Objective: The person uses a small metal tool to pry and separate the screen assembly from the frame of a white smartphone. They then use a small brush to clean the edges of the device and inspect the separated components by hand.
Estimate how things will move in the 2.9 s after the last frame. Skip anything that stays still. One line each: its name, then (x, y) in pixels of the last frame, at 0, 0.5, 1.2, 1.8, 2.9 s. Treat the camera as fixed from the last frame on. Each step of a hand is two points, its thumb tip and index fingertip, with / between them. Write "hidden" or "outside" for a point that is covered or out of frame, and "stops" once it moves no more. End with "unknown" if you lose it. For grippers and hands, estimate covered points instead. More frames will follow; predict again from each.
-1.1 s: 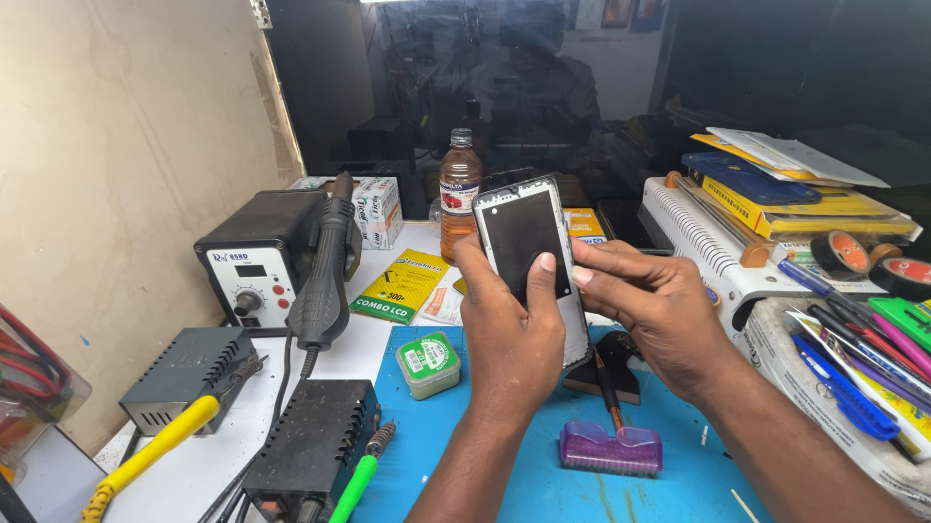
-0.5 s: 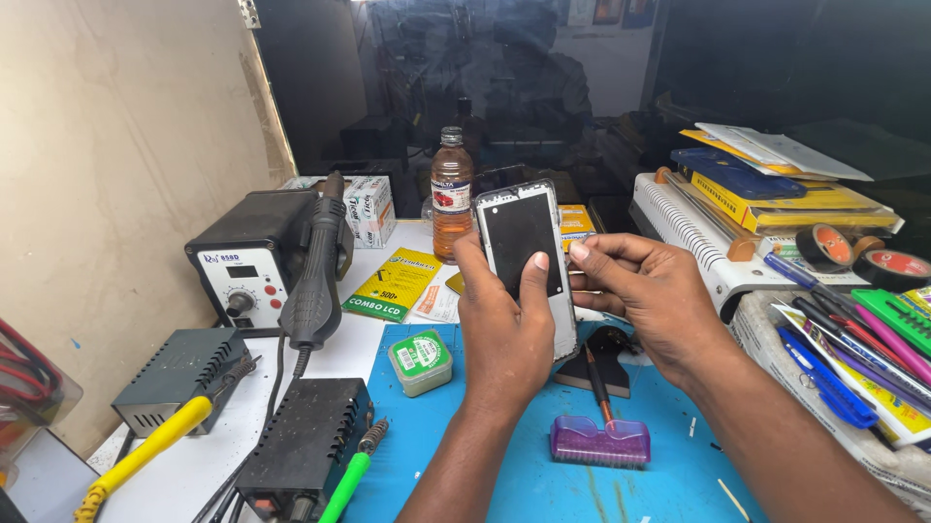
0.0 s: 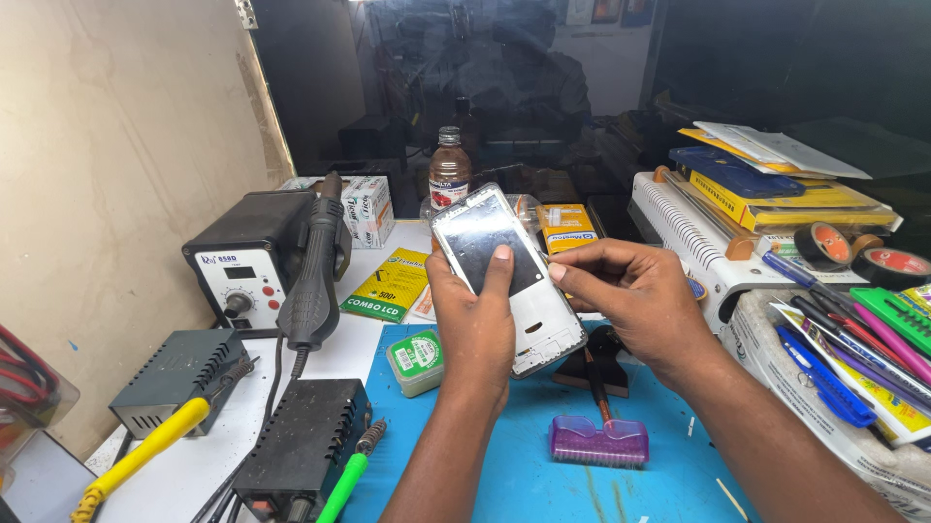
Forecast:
white smartphone frame with black panel: (508, 282) (544, 296) (524, 284) (529, 281) (538, 283)
left hand: (500, 255)/(469, 240) (550, 268)/(531, 245) (524, 253)/(495, 232) (541, 262)/(507, 230) (548, 268)/(518, 232)
right hand: (560, 275)/(553, 268) (647, 201)/(645, 199) (594, 252)/(583, 228) (582, 264)/(572, 249) (584, 261)/(576, 243)

